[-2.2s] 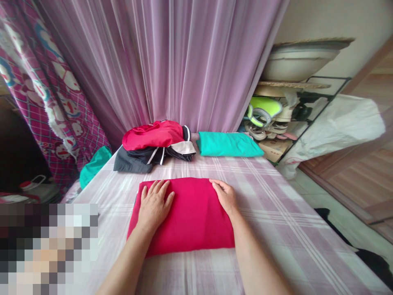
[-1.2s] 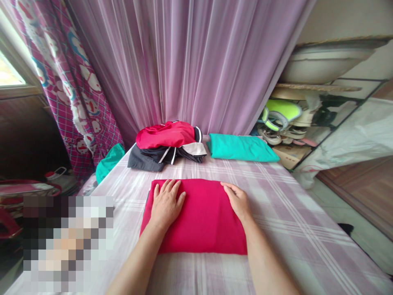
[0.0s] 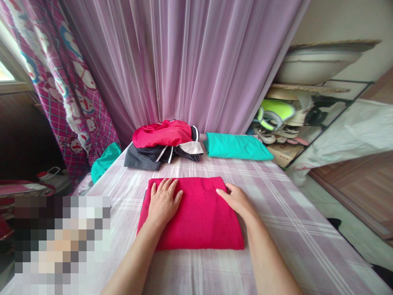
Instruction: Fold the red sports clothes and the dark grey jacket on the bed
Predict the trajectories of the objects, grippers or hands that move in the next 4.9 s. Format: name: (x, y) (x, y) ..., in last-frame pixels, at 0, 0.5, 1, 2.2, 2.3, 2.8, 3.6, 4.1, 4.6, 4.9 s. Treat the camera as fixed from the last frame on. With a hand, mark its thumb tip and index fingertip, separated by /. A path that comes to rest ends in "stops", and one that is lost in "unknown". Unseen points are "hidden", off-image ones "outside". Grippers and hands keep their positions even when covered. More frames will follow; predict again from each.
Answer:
folded red garment: (192, 212) (191, 213) (191, 212) (190, 212) (190, 211) (187, 205) (185, 202) (208, 161) (235, 142) (235, 142)
right hand: (217, 190)/(217, 190) (219, 189)/(218, 188) (219, 188)/(221, 183) (222, 189)/(222, 184) (222, 188)/(222, 184) (230, 217)/(229, 210) (229, 215)/(229, 216) (248, 152)/(245, 152) (263, 152)/(266, 151) (246, 173)/(244, 169)

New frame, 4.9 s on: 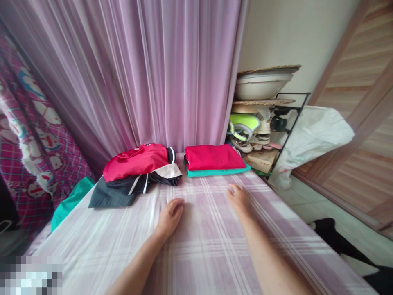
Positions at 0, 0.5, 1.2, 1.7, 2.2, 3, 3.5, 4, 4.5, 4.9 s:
red track jacket with navy sleeves: (138, 163) (137, 164) (143, 181) (141, 209) (164, 215) (163, 215) (160, 214) (191, 221) (191, 218) (167, 222)
left hand: (180, 208)/(184, 203) (148, 179)/(146, 171) (136, 198)/(139, 196) (142, 267)/(146, 263) outside/(150, 290) (124, 282)/(132, 272) (116, 282)/(118, 263) (135, 267)/(131, 240) (123, 240)/(128, 234) outside/(34, 230)
right hand: (228, 190)/(226, 186) (216, 201)/(212, 199) (215, 201)/(210, 198) (199, 207)/(199, 202) (243, 202)/(240, 198) (168, 283)/(164, 256) (189, 252)/(187, 244) (265, 241)/(257, 217) (262, 233)/(252, 222) (272, 202)/(258, 191)

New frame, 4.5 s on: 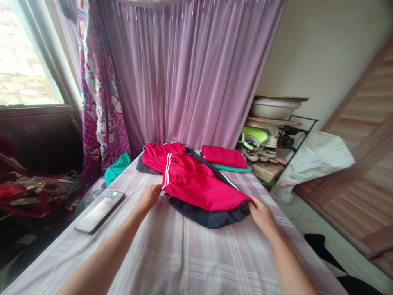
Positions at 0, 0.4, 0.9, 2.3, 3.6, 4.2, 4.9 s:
red track jacket with navy sleeves: (203, 187) (193, 178) (182, 187) (174, 209) (171, 187) (164, 182) (160, 187)
left hand: (161, 187)/(163, 186) (134, 158)/(136, 162) (126, 146)/(127, 153) unknown
right hand: (247, 201)/(242, 197) (253, 175)/(248, 172) (249, 155)/(247, 155) (212, 190)/(214, 189) (240, 199)/(239, 203) (161, 178)/(157, 177) (196, 169)/(194, 170)

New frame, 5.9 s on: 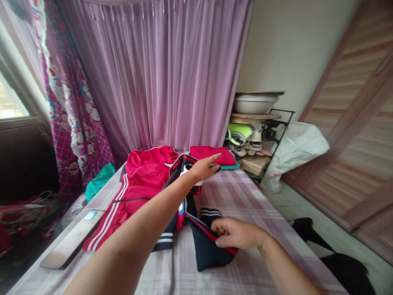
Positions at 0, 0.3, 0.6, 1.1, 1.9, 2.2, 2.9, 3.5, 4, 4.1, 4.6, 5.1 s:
red track jacket with navy sleeves: (157, 190) (168, 203) (159, 199) (159, 200) (164, 207) (166, 207) (168, 201) (166, 198) (164, 197) (164, 199) (162, 200) (160, 199)
right hand: (216, 249)/(215, 241) (235, 245)/(230, 242) (220, 199)/(221, 202) (204, 176)/(206, 167) (222, 179)/(220, 169) (212, 185)/(211, 185) (210, 152)/(211, 148) (224, 199)/(225, 200) unknown

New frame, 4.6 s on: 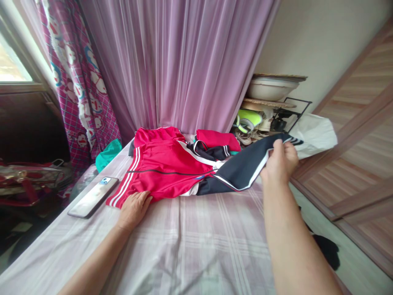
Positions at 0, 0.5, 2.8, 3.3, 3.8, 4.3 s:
red track jacket with navy sleeves: (171, 173) (167, 173) (180, 192) (177, 192) (177, 187) (177, 180)
left hand: (151, 196)/(150, 195) (150, 196)/(150, 192) (149, 172)/(150, 171) (153, 158)/(152, 156) (146, 164)/(146, 163) (144, 148)/(140, 148)
right hand: (271, 138)/(266, 137) (214, 180)/(213, 180) (234, 179)/(235, 182) (226, 169)/(229, 169) (199, 154)/(200, 140) (219, 135)/(221, 133)

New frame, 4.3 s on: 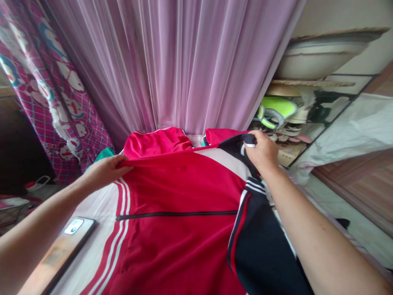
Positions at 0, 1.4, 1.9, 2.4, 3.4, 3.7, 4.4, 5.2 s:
red track jacket with navy sleeves: (184, 220) (189, 226) (188, 214) (194, 230) (184, 259) (188, 258) (190, 240) (193, 243)
left hand: (132, 168)/(127, 168) (120, 230)/(113, 238) unknown
right hand: (244, 140)/(245, 135) (282, 225)/(270, 209) (277, 215)/(278, 212) (282, 220)/(289, 221) outside outside (220, 259)/(215, 232) (257, 266)/(246, 259)

